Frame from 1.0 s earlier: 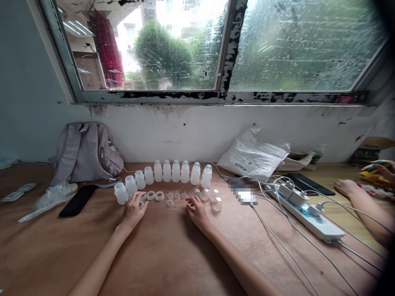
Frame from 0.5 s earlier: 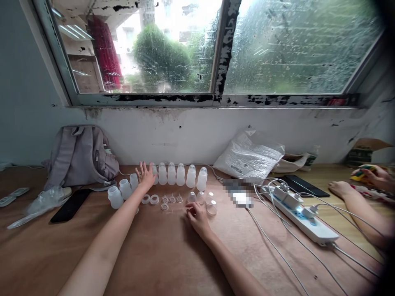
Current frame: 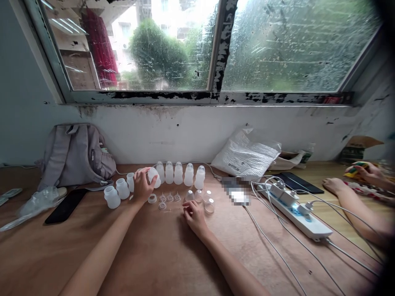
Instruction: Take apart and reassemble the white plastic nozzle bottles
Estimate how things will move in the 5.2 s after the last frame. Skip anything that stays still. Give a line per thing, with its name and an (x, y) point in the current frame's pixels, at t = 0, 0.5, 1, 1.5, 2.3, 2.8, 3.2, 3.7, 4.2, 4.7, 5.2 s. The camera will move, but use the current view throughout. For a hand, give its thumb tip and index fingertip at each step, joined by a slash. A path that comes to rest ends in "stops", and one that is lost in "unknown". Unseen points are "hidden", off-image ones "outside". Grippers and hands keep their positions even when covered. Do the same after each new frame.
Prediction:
white plastic bottle body: (154, 178) (164, 213) (175, 229) (174, 229) (177, 228) (180, 230) (178, 233) (172, 233) (174, 234) (172, 251) (172, 271)
clear plastic bottle cap: (159, 187) (166, 201) (178, 203) (181, 203) (183, 199) (179, 197) (179, 201) (175, 201) (175, 202) (176, 214) (186, 213)
white plastic screw ring: (159, 191) (166, 205) (177, 211) (179, 210) (181, 207) (179, 205) (178, 209) (174, 209) (175, 211) (175, 223) (178, 240)
left hand: (155, 177)/(151, 169) (168, 213)/(161, 196) (181, 229)/(179, 213) (176, 219)/(183, 222) (180, 216)/(185, 220) (185, 217)/(186, 217) (184, 222)/(183, 223) (177, 220)/(179, 221) (179, 223)/(181, 224) (178, 237)/(179, 236) (179, 254)/(182, 252)
right hand: (186, 209)/(182, 208) (182, 210)/(180, 207) (180, 209)/(176, 204) (184, 204)/(183, 211) (184, 201)/(183, 208) (181, 195)/(177, 202) (182, 200)/(178, 207) (177, 199)/(173, 206) (179, 200)/(173, 205) (180, 211)/(175, 218) (190, 206)/(185, 209)

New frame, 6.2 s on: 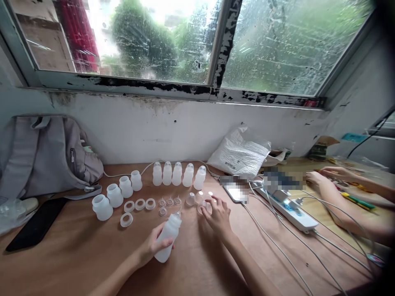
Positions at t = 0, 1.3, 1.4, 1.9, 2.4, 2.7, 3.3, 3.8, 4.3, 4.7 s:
white plastic bottle body: (167, 241) (160, 245) (160, 244) (154, 239) (156, 240) (157, 239) (162, 228) (164, 226) (148, 179) (148, 179)
left hand: (174, 238)/(176, 233) (165, 238)/(174, 236) (163, 235)/(173, 237) (155, 222)/(171, 235) (158, 223)/(173, 236) (158, 223)/(173, 233) (167, 237)/(166, 219) (168, 222)/(169, 208) (150, 174)/(148, 169) (149, 174)/(148, 168)
right hand: (204, 207)/(205, 202) (170, 220)/(179, 227) (170, 222)/(179, 227) (179, 216)/(176, 212) (181, 211)/(182, 215) (183, 208)/(183, 209) (181, 211)/(184, 214) (182, 213)/(184, 215) (181, 215)/(180, 216) (178, 216)/(179, 213)

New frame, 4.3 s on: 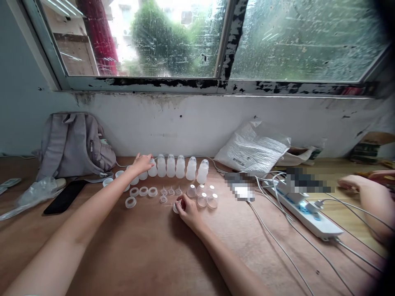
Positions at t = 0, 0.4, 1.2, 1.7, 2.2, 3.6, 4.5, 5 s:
white plastic bottle body: (162, 168) (162, 168) (162, 168) (162, 168) (162, 168) (162, 168) (162, 168) (155, 210)
white plastic screw ring: (177, 208) (178, 205) (166, 209) (163, 215) (157, 210) (142, 200) stops
clear silicone nozzle: (178, 204) (176, 206) (170, 210) (167, 214) (173, 211) (171, 199) stops
left hand: (154, 164)/(153, 159) (154, 165)/(153, 160) (164, 217)/(167, 203) (162, 221)/(166, 209) (158, 216)/(160, 205) (146, 201)/(139, 189) (166, 159)/(165, 156) (159, 201)/(159, 194)
right hand: (178, 202)/(178, 203) (176, 203)/(178, 201) (173, 209)/(170, 209) (171, 215)/(166, 212) (176, 214)/(169, 211) (178, 201)/(174, 197) (182, 204)/(177, 200) (181, 203)/(176, 200)

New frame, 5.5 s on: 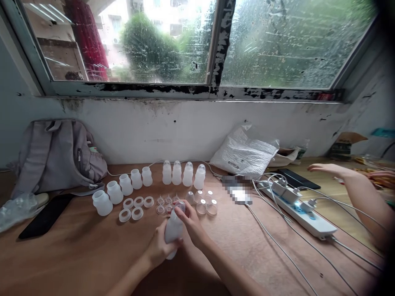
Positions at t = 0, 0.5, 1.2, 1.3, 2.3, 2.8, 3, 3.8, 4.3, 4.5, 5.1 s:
white plastic bottle body: (173, 234) (174, 238) (176, 233) (176, 232) (171, 236) (168, 252) (164, 249) (167, 241) (169, 223) (171, 223) (166, 223)
clear plastic bottle cap: (180, 206) (187, 204) (209, 191) (209, 193) (192, 207) stops
white plastic screw ring: (177, 214) (183, 213) (185, 226) (183, 225) (173, 214) (174, 216) (171, 217) (178, 216) (187, 202) (187, 202) (178, 219)
clear silicone nozzle: hidden hidden (189, 222) (188, 221) (175, 208) (177, 211) (175, 211) (182, 210) (190, 200) (192, 200) (179, 217)
left hand: (182, 237)/(178, 225) (176, 237)/(186, 231) (177, 241)/(179, 220) (175, 241)/(178, 219) (179, 236)/(177, 229) (170, 242)/(181, 249) (161, 234)/(172, 247) (165, 219)/(184, 229) (173, 224)/(169, 211) (173, 229)/(170, 211) (171, 218)/(171, 209)
right hand: (178, 207)/(176, 204) (184, 201)/(180, 204) (203, 191)/(200, 185) (201, 189)/(201, 183) (175, 208)/(173, 207) (173, 216)/(170, 222) (174, 218)/(167, 211) (184, 200)/(184, 207) (194, 194)/(192, 197) (194, 195)/(192, 197) (187, 202)/(184, 203)

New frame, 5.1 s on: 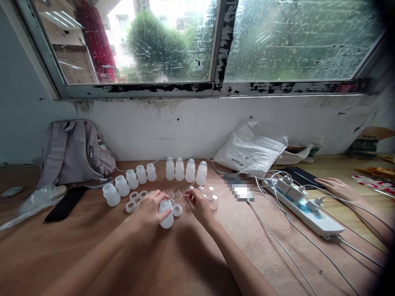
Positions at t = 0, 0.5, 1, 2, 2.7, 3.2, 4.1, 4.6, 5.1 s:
white plastic bottle body: (166, 214) (158, 170) stops
white plastic screw ring: (177, 210) (177, 214) (176, 214) (176, 209) (163, 212) (165, 215) (151, 204) stops
clear silicone nozzle: (178, 208) hidden hidden (180, 207) (167, 211) (169, 214) (178, 202) stops
left hand: (170, 208)/(171, 201) (160, 165)/(160, 160) (161, 166)/(161, 161) (163, 202)/(166, 195) (168, 219)/(166, 208) (169, 220)/(170, 208) (155, 207)/(154, 199) (154, 206)/(151, 197) (154, 206)/(151, 193)
right hand: (187, 196)/(185, 197) (178, 211)/(178, 210) (178, 210)/(177, 211) (176, 205)/(179, 206) (168, 213)/(169, 208) (173, 215)/(171, 213) (182, 207)/(178, 202) (181, 203)/(178, 194) (180, 203)/(179, 193)

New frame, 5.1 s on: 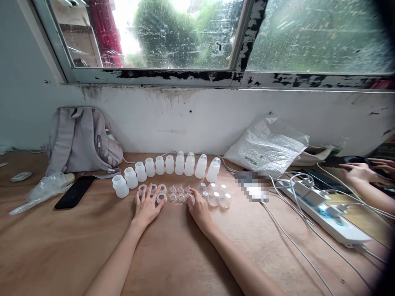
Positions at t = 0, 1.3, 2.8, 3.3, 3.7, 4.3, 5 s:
white plastic bottle body: (180, 165) (180, 165) (174, 211) (176, 214) (176, 213) (180, 214) (173, 214)
clear plastic bottle cap: (180, 155) (180, 155) (225, 192) (232, 215) (233, 212) (230, 213) (230, 213)
left hand: (163, 201)/(161, 187) (161, 197)/(162, 187) (175, 219)/(177, 202) (177, 223)/(180, 205) (177, 221)/(178, 205) (184, 223)/(182, 210) (171, 206)/(177, 215)
right hand: (191, 199)/(189, 189) (179, 161)/(179, 155) (218, 190)/(219, 188) (227, 212)/(232, 210) (226, 211)/(234, 203) (190, 197)/(192, 205) (192, 202)/(189, 192)

